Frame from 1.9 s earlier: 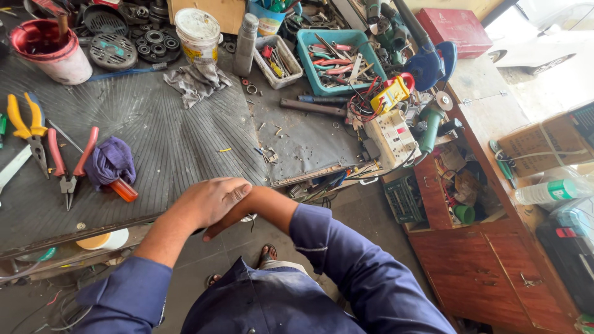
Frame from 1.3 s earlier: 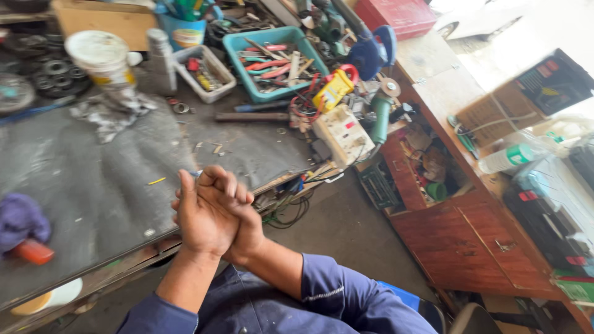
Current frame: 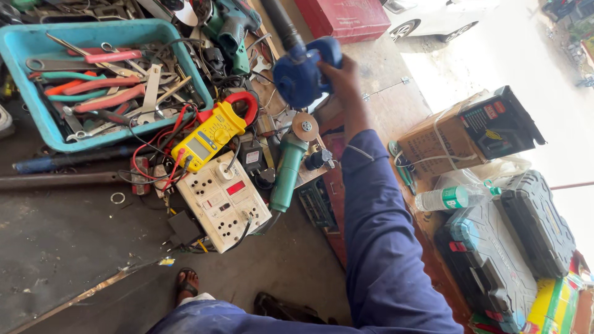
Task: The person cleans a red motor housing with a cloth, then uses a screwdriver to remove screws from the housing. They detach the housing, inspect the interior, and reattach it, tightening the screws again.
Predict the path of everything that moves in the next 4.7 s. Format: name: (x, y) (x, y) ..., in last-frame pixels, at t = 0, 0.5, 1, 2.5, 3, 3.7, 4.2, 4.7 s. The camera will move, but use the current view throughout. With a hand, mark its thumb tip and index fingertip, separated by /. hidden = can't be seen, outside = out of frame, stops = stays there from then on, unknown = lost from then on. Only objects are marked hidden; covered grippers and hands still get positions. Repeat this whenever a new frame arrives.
blue electric air blower: (303, 72) (399, 195) hidden hidden hidden hidden hidden outside
right hand: (310, 51)/(316, 45) (409, 171)/(413, 174) outside/(154, 327) unknown

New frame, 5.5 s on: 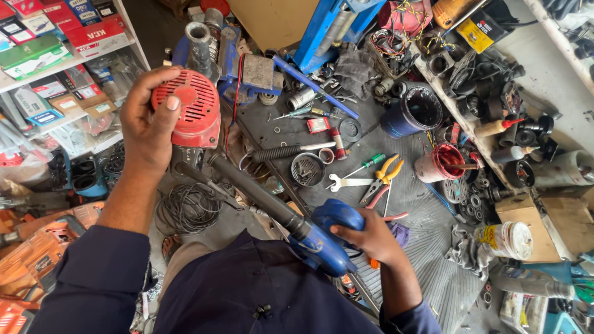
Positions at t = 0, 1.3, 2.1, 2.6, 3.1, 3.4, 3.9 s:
blue electric air blower: (320, 239) (305, 246) (379, 327) outside outside outside outside
left hand: (174, 100)/(175, 77) (197, 139)/(188, 110) (125, 104)/(143, 87) (111, 98)/(148, 78) (143, 111)/(172, 79) (147, 123)/(174, 110) (224, 258)/(227, 244)
right hand: (333, 231)/(336, 227) (315, 234)/(320, 226) (374, 331)/(383, 313) outside outside outside outside

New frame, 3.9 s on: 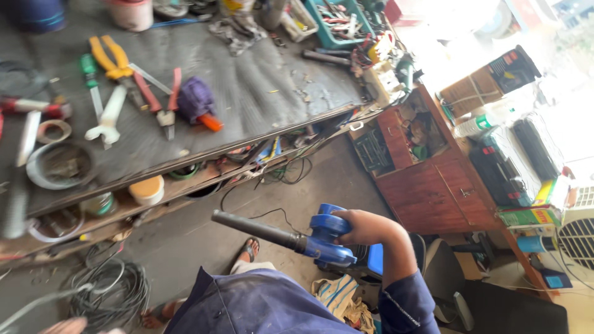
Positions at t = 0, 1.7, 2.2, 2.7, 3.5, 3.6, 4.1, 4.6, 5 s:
blue electric air blower: (325, 241) hidden hidden outside stops
purple cloth: (196, 98) (196, 98) (196, 98) (196, 98) (176, 96) (182, 99) (195, 61) (164, 163) (109, 216)
left hand: (133, 295)/(116, 291) (207, 237)/(203, 228) (126, 293)/(121, 284) (117, 265)/(109, 255) (166, 165)/(159, 158) (166, 162)/(158, 155) (182, 136)/(170, 124) (136, 169)/(121, 164) (102, 251)/(65, 238)

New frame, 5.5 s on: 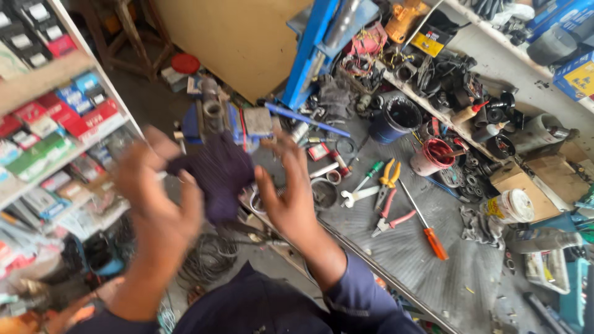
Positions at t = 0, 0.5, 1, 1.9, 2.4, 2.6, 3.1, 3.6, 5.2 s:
purple cloth: (217, 174) (220, 174) (227, 167) (224, 153) (220, 163) (223, 147) (220, 163) (232, 162) hidden
left hand: (197, 172)/(177, 144) (231, 187)/(232, 160) (218, 155)/(225, 147) (221, 147)/(213, 125) (218, 170)/(189, 137) (224, 138)/(214, 106) (210, 181)/(194, 147) (231, 163)/(250, 163) unknown
right hand: (255, 174)/(266, 146) (235, 144)/(219, 131) (227, 165)/(239, 141) (227, 147)/(242, 112) (229, 172)/(254, 129) (224, 139)/(248, 98) (247, 186)/(251, 154) (239, 189)/(262, 150) outside

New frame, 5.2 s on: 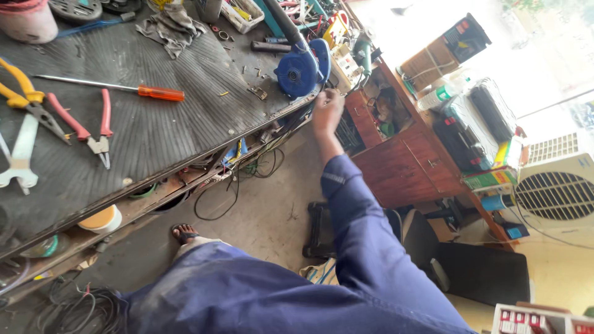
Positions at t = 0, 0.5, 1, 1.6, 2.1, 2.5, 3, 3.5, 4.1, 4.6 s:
purple cloth: hidden hidden hidden (138, 132) (132, 104) stops
small metal screw: hidden hidden hidden hidden hidden hidden outside (53, 306) outside outside
right hand: (320, 82)/(328, 80) (322, 49)/(332, 58) (362, 17)/(371, 23) (130, 125)/(117, 114) (133, 97)/(124, 81) (107, 175)/(91, 160) (55, 200)/(33, 187) outside outside outside

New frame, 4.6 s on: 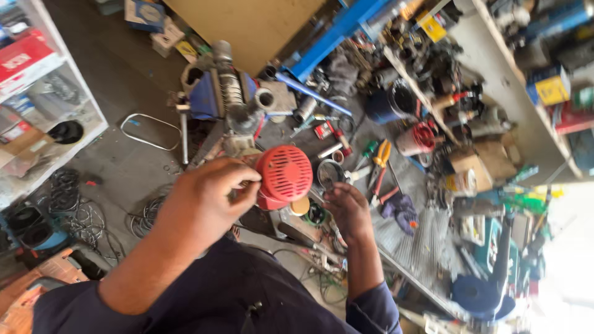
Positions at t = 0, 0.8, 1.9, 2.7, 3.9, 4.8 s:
small metal screw: (257, 180) (237, 191) (248, 184) (255, 183) (251, 180) (231, 180)
small metal screw: hidden hidden (306, 176) (303, 174) (298, 172) (294, 179)
left hand: (255, 187)/(254, 176) (231, 201)/(232, 185) (246, 193)/(244, 178) (254, 189)/(251, 175) (249, 188)/(246, 179) (237, 192)/(230, 187)
right hand: (341, 189)/(334, 186) (318, 179)/(323, 176) (299, 180)/(301, 171) (306, 180)/(304, 170) (301, 178)/(301, 169) (296, 187)/(296, 177)

